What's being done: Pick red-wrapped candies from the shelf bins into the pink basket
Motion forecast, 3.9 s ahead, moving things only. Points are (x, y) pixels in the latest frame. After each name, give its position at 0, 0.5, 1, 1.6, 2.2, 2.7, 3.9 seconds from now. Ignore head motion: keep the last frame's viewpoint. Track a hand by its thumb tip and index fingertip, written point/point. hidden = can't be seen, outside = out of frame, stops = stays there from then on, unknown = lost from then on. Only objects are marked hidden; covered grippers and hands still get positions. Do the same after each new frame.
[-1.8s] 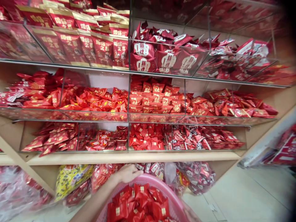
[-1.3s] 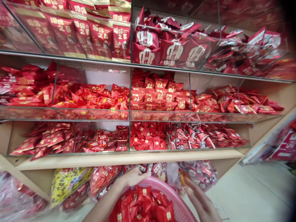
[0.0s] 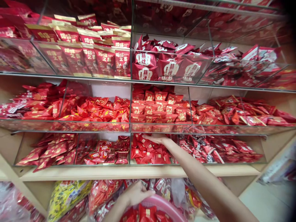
right hand: (142, 136)/(146, 133) (143, 156)/(143, 141) (140, 159)/(137, 149) (133, 164)/(132, 145) (153, 129)/(151, 124) unknown

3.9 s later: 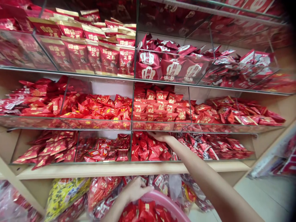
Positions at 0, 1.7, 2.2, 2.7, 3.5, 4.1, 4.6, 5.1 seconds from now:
pink plastic basket: (150, 210) hidden hidden outside outside outside outside outside
red-wrapped candy with gold emblem: hidden (161, 145) (160, 199) outside hidden hidden hidden hidden
right hand: (148, 132)/(148, 129) (163, 150)/(161, 145) (164, 206)/(157, 190) outside (146, 211)/outside (162, 139)/(160, 142) (161, 138)/(161, 140) (179, 204)/(182, 215)

